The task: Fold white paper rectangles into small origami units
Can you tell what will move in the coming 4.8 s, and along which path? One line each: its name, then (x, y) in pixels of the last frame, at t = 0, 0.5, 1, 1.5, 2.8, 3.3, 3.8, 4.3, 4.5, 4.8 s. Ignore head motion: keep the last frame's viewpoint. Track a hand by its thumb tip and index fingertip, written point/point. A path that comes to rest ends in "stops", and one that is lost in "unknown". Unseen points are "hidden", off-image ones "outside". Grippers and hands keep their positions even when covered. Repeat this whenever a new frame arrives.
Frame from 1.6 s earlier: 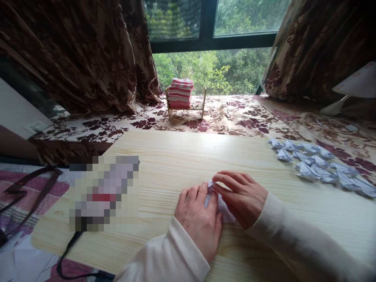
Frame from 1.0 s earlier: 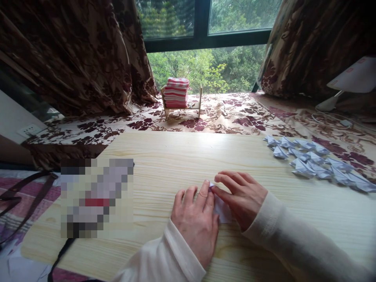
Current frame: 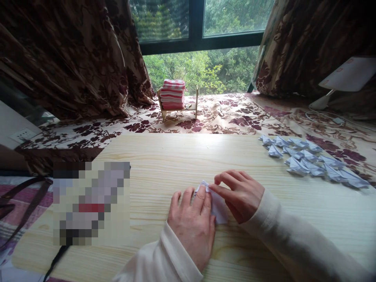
left hand: (213, 213)/(212, 193) (213, 212)/(211, 192) (201, 212)/(201, 194) (193, 192)/(199, 192) (205, 208)/(208, 194) (194, 195)/(201, 192) (196, 192)/(203, 190) (198, 194)/(204, 193) (199, 194)/(204, 194) (204, 197)/(198, 195)
right hand: (220, 193)/(209, 189) (212, 190)/(204, 185) (216, 194)/(204, 186) (217, 195)/(204, 187) stops

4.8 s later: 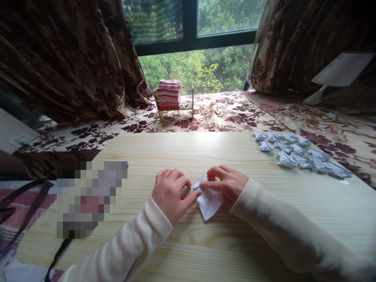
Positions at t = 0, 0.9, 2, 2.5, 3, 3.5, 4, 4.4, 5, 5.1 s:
white folded origami paper: (209, 201) (201, 192) (199, 190) (201, 190) (200, 190) (200, 189) (201, 191) (200, 188) (200, 194) (201, 191)
left hand: (198, 191)/(193, 190) (197, 189)/(192, 183) (201, 171)/(211, 174) (203, 175)/(213, 178) (201, 177)/(212, 176) (200, 178)/(209, 175) (199, 176)/(202, 180) (196, 175)/(199, 178) (202, 178)/(204, 183) (200, 175)/(201, 179)
right hand: (212, 191)/(201, 187) (207, 180)/(204, 177) (210, 177)/(204, 174) (208, 177)/(205, 179) (207, 176)/(206, 174) (207, 175)/(209, 178) (207, 176)/(207, 179) (211, 175)/(208, 175) (212, 172)/(207, 178) (213, 167)/(208, 174)

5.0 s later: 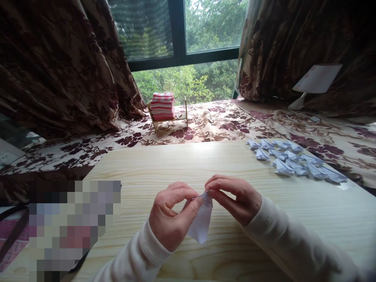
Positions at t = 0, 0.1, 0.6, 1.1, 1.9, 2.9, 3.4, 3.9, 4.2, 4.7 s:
white folded origami paper: (201, 219) (201, 215) (199, 207) (202, 210) (207, 211) (209, 206) (211, 204) (208, 201) (209, 203) (210, 206)
left hand: (202, 200)/(204, 205) (200, 195)/(201, 200) (199, 191)/(196, 184) (199, 190)/(196, 188) (197, 190)/(199, 185) (199, 192)/(201, 189) (198, 194)/(200, 194) (199, 197)/(202, 198) (198, 198)/(201, 204) (199, 197)/(202, 198)
right hand: (212, 191)/(207, 198) (212, 186)/(207, 194) (208, 193)/(207, 193) (204, 200)/(203, 195) (203, 194)/(202, 194) (204, 188)/(203, 196) (207, 184)/(203, 190) (204, 193)/(205, 196) (204, 195)/(202, 195) (205, 194)/(206, 199)

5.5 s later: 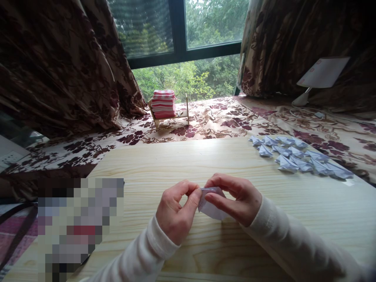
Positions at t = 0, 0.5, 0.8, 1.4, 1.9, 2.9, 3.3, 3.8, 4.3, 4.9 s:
white folded origami paper: (212, 203) (214, 203) (215, 201) (214, 205) (215, 207) (206, 218) (206, 214) (207, 211) (206, 221) (205, 221)
left hand: (202, 191)/(203, 200) (201, 189)/(202, 197) (202, 191)/(205, 197) (202, 195)/(205, 204) (202, 193)/(203, 200) (204, 197)/(208, 208) (200, 191)/(210, 200) (200, 195)/(199, 194) (204, 197)/(200, 208) (203, 191)/(199, 200)
right hand: (207, 195)/(205, 194) (212, 191)/(208, 195) (210, 188)/(209, 195) (205, 193)/(206, 197) (210, 185)/(206, 190) (205, 194)/(204, 199) (207, 189)/(208, 194) (207, 187)/(208, 192) (207, 187)/(208, 199) (206, 194)/(210, 206)

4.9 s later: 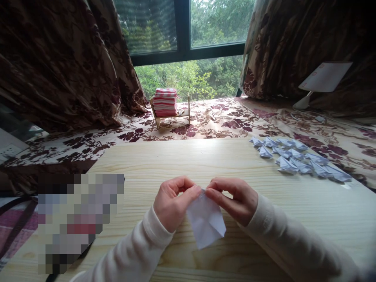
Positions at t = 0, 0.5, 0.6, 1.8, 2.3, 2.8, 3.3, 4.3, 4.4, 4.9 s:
white folded origami paper: (206, 219) (214, 207) (212, 202) (211, 173) (208, 198) (206, 202) (202, 203) stops
left hand: (205, 189)/(200, 198) (200, 192)/(194, 199) (198, 189)/(193, 196) (207, 190)/(203, 196) (201, 209)/(193, 220) (196, 213)/(207, 205) (195, 211)/(204, 202) stops
right hand: (207, 192)/(211, 204) (219, 175)/(217, 188) (221, 170)/(216, 181) (210, 183)/(211, 187) (212, 195)/(209, 189) (211, 195)/(205, 192) (209, 200)/(205, 204) (211, 192)/(203, 193) (211, 194)/(203, 197) (208, 202)/(203, 206)

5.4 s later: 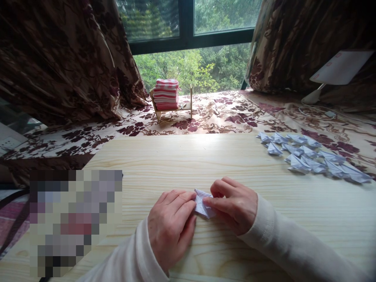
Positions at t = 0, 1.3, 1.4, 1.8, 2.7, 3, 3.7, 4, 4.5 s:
left hand: (193, 214)/(203, 207) (194, 215)/(204, 205) (194, 215)/(204, 204) (195, 214)/(203, 207) (191, 211)/(203, 196) (201, 218)/(208, 201) (202, 219)/(207, 199) (201, 219)/(207, 200) (206, 215)/(207, 197)
right hand: (212, 205)/(206, 208) (217, 214)/(206, 211) (219, 217)/(207, 213) (224, 212)/(209, 208) (223, 214)/(208, 208) (221, 215)/(207, 206) (221, 209)/(219, 217) (251, 223)/(243, 230) (216, 204)/(208, 199)

